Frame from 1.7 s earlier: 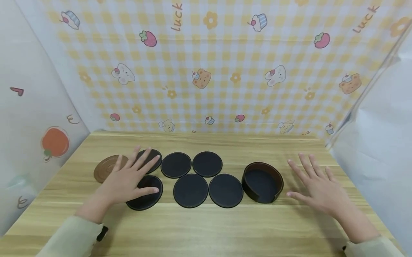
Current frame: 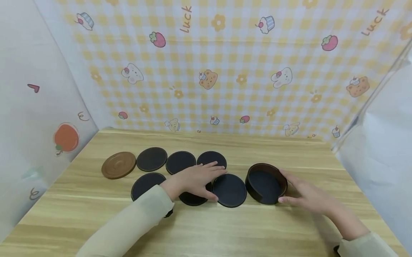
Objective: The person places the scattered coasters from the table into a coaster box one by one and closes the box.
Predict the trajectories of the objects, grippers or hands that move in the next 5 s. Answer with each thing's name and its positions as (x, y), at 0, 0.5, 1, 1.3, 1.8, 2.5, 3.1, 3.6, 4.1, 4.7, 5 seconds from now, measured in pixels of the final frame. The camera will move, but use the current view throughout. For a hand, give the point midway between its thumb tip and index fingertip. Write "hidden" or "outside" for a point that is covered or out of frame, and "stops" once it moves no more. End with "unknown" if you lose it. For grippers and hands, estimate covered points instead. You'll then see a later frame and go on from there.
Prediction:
black round coaster: (230, 191) (230, 191) (230, 191) (231, 192) (229, 191) (232, 187) (245, 184) (263, 181) (269, 179) stops
left hand: (220, 186) (229, 190) (230, 193) (230, 193) (227, 193) (230, 190) (243, 187) (261, 184) (268, 183) stops

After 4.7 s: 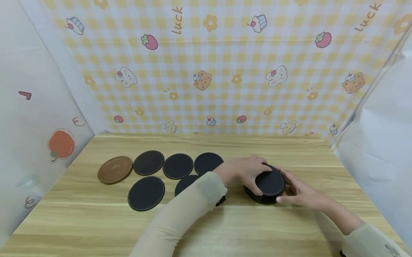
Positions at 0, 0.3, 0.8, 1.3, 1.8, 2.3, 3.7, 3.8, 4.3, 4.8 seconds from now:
black round coaster: (209, 164) (209, 164) (209, 164) (209, 164) (209, 164) (209, 164) (211, 168) (212, 169) (213, 169) (216, 171)
left hand: (267, 183) (267, 183) (265, 183) (252, 178) (232, 170) (216, 167) (212, 169) (213, 169) (215, 170) (217, 172)

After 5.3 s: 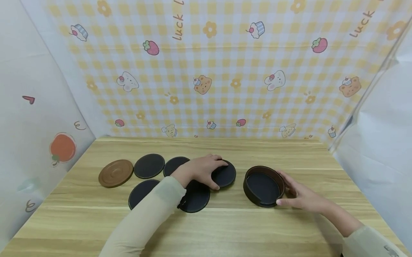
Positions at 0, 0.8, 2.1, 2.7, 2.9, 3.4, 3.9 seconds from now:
black round coaster: (221, 173) (239, 174) (267, 182) (269, 183) (269, 183) (264, 187) (264, 187)
left hand: (222, 177) (239, 178) (268, 187) (270, 188) (270, 187) (266, 185) (257, 183)

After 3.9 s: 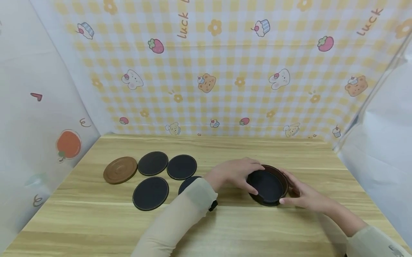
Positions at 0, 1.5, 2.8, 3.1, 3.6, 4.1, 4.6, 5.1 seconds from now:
black round coaster: (189, 186) (189, 186) (189, 186) (199, 194) (199, 195) (200, 195) (203, 194) (210, 191)
left hand: (260, 182) (212, 183) (194, 197) (193, 197) (194, 197) (195, 198) (198, 197) (204, 196)

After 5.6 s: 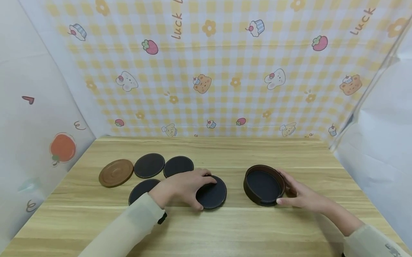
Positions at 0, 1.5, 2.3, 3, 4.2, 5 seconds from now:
black round coaster: (210, 192) (241, 187) (256, 183) (265, 181) (268, 182) (264, 185)
left hand: (207, 196) (239, 192) (253, 187) (263, 185) (267, 186) (256, 182)

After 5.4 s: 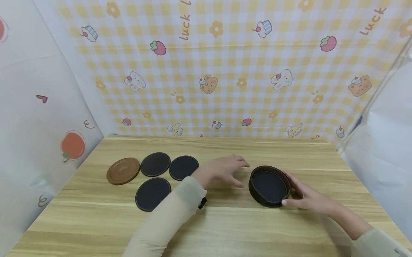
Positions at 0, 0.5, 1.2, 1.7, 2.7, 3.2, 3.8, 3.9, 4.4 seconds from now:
left hand: (245, 178) (225, 172) (202, 167) (187, 167) (183, 170) (183, 170) (184, 172) (185, 172) (187, 173)

